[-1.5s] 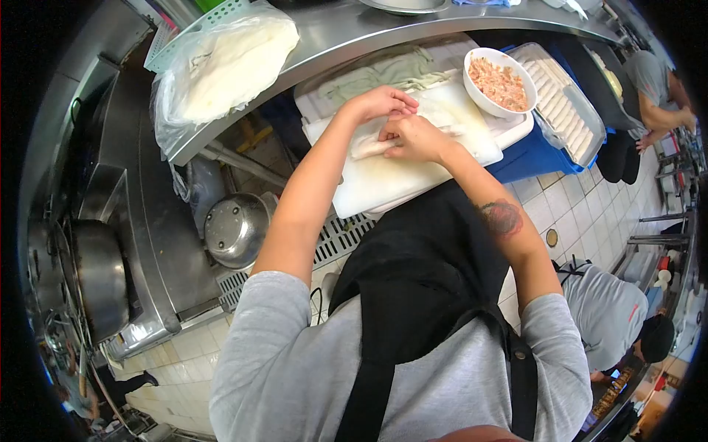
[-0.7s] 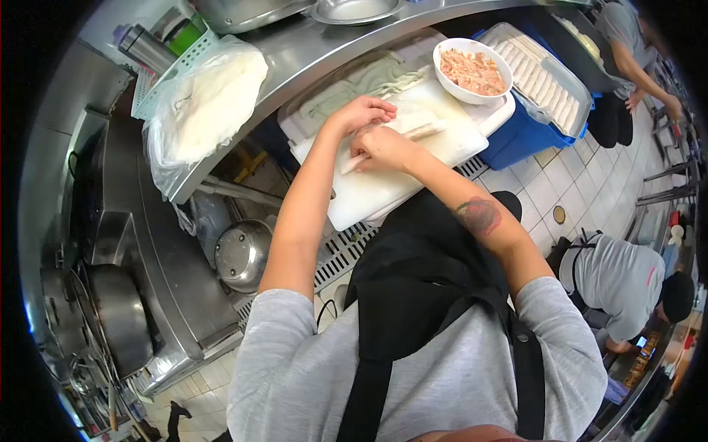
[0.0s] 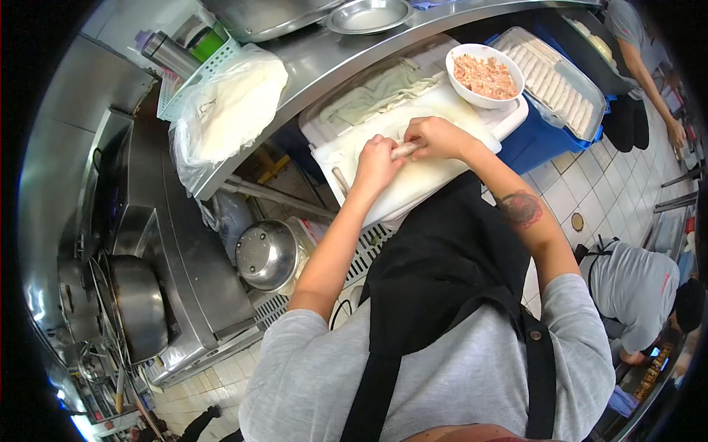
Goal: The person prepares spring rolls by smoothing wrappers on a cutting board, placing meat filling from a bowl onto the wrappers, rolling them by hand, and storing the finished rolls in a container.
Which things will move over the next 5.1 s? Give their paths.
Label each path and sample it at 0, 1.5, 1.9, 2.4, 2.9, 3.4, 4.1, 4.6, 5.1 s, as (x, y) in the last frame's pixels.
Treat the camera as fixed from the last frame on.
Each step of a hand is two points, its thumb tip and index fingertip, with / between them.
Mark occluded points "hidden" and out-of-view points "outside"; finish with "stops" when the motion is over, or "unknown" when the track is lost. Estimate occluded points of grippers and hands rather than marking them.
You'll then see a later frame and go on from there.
hand-rolled spring roll: (406, 149) (402, 140) (399, 142) (401, 141) (411, 136) (413, 137) (400, 135) stops
left hand: (401, 161)/(395, 150) (394, 148)/(393, 142) (383, 157)/(381, 148) (380, 159)/(378, 150) (384, 157)/(380, 151) (393, 151)/(394, 142) (370, 145)/(369, 142) (383, 146)/(386, 135) (376, 148)/(378, 134)
right hand: (417, 156)/(410, 143) (411, 144)/(403, 134) (421, 141)/(415, 131) (426, 142)/(416, 129) (444, 132)/(436, 118) (436, 139)/(428, 125) (434, 120)/(430, 115) (415, 132)/(405, 124) (431, 127)/(422, 118)

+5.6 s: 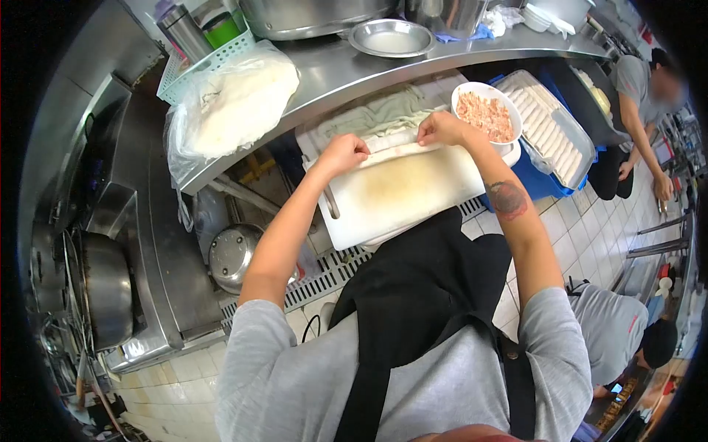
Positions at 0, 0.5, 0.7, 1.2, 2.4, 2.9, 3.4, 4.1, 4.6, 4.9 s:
hand-rolled spring roll: (393, 152) (390, 152) (391, 151) (392, 159) (393, 164) (398, 178) (402, 182) (399, 195) (420, 212) (424, 153)
left hand: (365, 157)/(365, 153) (364, 169)/(368, 151) (362, 166)/(368, 150) (361, 173)/(368, 156) (379, 170)/(382, 161) (409, 212)/(396, 169) (410, 225)/(396, 174) (417, 255)/(414, 215) (419, 188)/(422, 195) (450, 131)/(436, 145)
right hand: (422, 144)/(420, 141) (421, 154)/(415, 140) (420, 156)/(411, 138) (425, 166)/(415, 149) (407, 172)/(398, 159) (400, 195)/(400, 163) (400, 212)/(403, 170) (420, 219)/(415, 179) (443, 241)/(448, 225) (441, 210)/(455, 174)

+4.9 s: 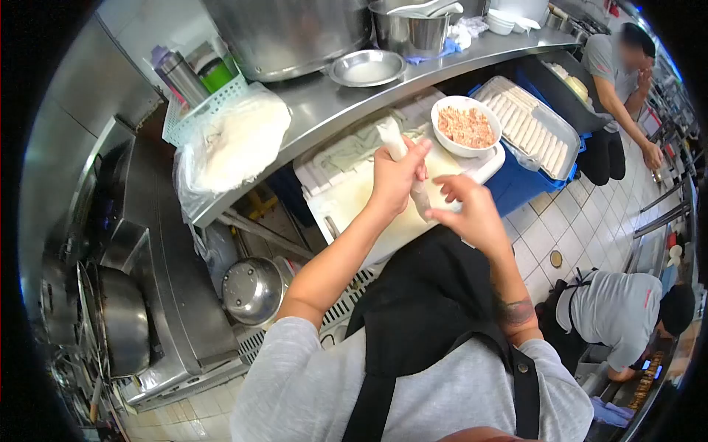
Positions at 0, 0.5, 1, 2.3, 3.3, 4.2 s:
hand-rolled spring roll: (405, 166) (409, 195) (413, 194) (436, 145) (422, 187) (425, 186)
left hand: (425, 143)/(415, 157) (435, 185)/(433, 186) (435, 186)/(435, 182) (396, 172)/(411, 164) (442, 190)/(444, 188) (452, 196)/(447, 190)
right hand: (429, 215)/(437, 181) (411, 174)/(413, 170) (425, 178)/(421, 167) (467, 133)/(453, 106) (435, 181)/(430, 173) (431, 181)/(430, 169)

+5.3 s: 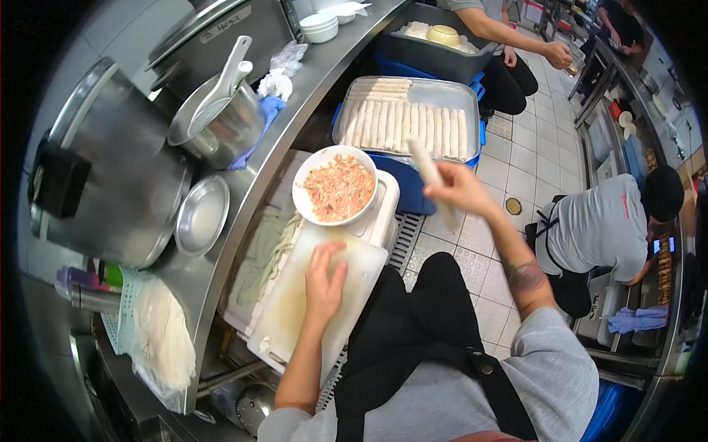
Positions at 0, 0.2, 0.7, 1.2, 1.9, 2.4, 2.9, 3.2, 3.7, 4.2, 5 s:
hand-rolled spring roll: (431, 180) (438, 105) (423, 102) (424, 103) (434, 105) stops
thin round spring roll wrapper: (166, 334) (166, 334) (166, 334) (166, 334) (166, 334) (166, 334) (166, 334) (166, 327) (165, 342) (169, 338) (146, 353)
left hand: (346, 263)/(341, 246) (359, 289)/(348, 270) (361, 286)/(349, 267) (360, 286)/(350, 269) (351, 291)/(341, 273) (309, 326)/(300, 318) (176, 343)/(164, 329) (169, 340)/(166, 328) (155, 358)/(149, 352) (181, 365)/(174, 363) (177, 337)/(171, 330)
right hand: (426, 194)/(426, 181) (445, 119)/(444, 108) (437, 105)/(429, 103) (441, 107)/(436, 102) (438, 213)/(433, 192) (414, 252)/(406, 228) (394, 270)/(382, 253) (305, 300)/(287, 294) (169, 340)/(169, 335) (180, 339)/(176, 334) (105, 382)/(102, 371)

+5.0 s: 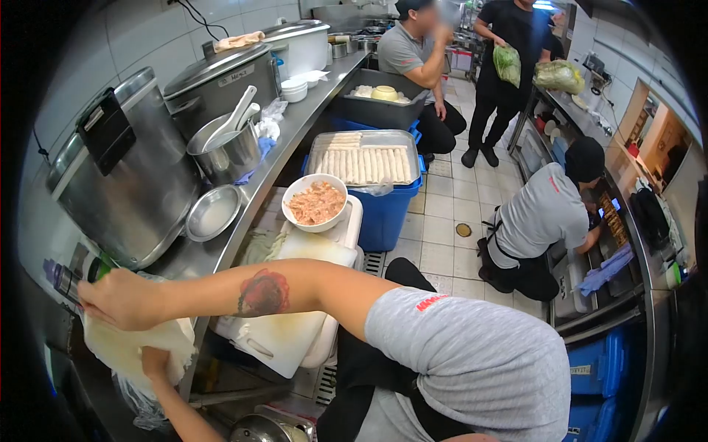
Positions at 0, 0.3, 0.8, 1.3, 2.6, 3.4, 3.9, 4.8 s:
thin round spring roll wrapper: (138, 340) (204, 325) (278, 267) (321, 278) (317, 281) (313, 292) (299, 307) (298, 307)
left hand: (168, 343)/(161, 340) (160, 329)/(156, 325) (222, 329)/(230, 308) (290, 304)/(300, 293) (282, 315)/(288, 306) (302, 325)/(297, 326) (272, 334)/(272, 334) (278, 329)/(274, 328)
right hand: (97, 318)/(97, 306) (123, 293)/(130, 286) (285, 202)/(266, 215) (339, 225)/(330, 229) (320, 313)/(315, 305) (317, 311)/(299, 305) (600, 233)/(598, 241) (593, 231)/(579, 245)

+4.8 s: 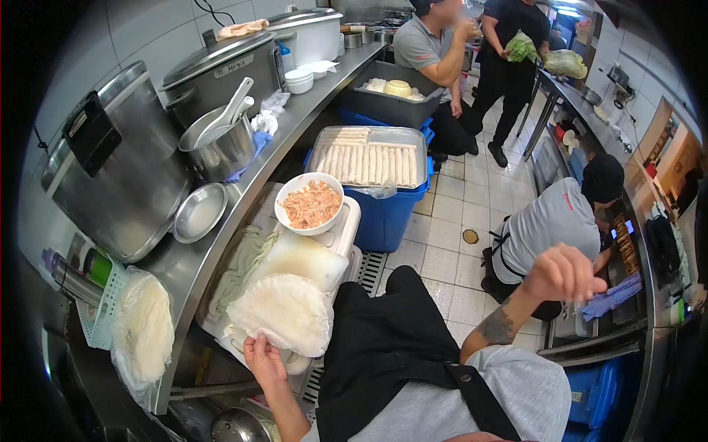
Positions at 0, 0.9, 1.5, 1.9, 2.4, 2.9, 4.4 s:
thin round spring roll wrapper: (281, 314) (302, 314) (291, 320) stops
left hand: (259, 335)/(255, 334) (267, 327)/(269, 324) (251, 334)/(256, 333) (247, 335)/(253, 323) (241, 340)/(249, 325) (248, 340)/(253, 329) (249, 333)/(252, 324)
right hand: (607, 283)/(588, 296) (298, 320)/(287, 303) (566, 104)/(583, 89) (560, 114)/(579, 102) (567, 104)/(586, 98) (575, 102)/(587, 88) (543, 73)/(554, 79)

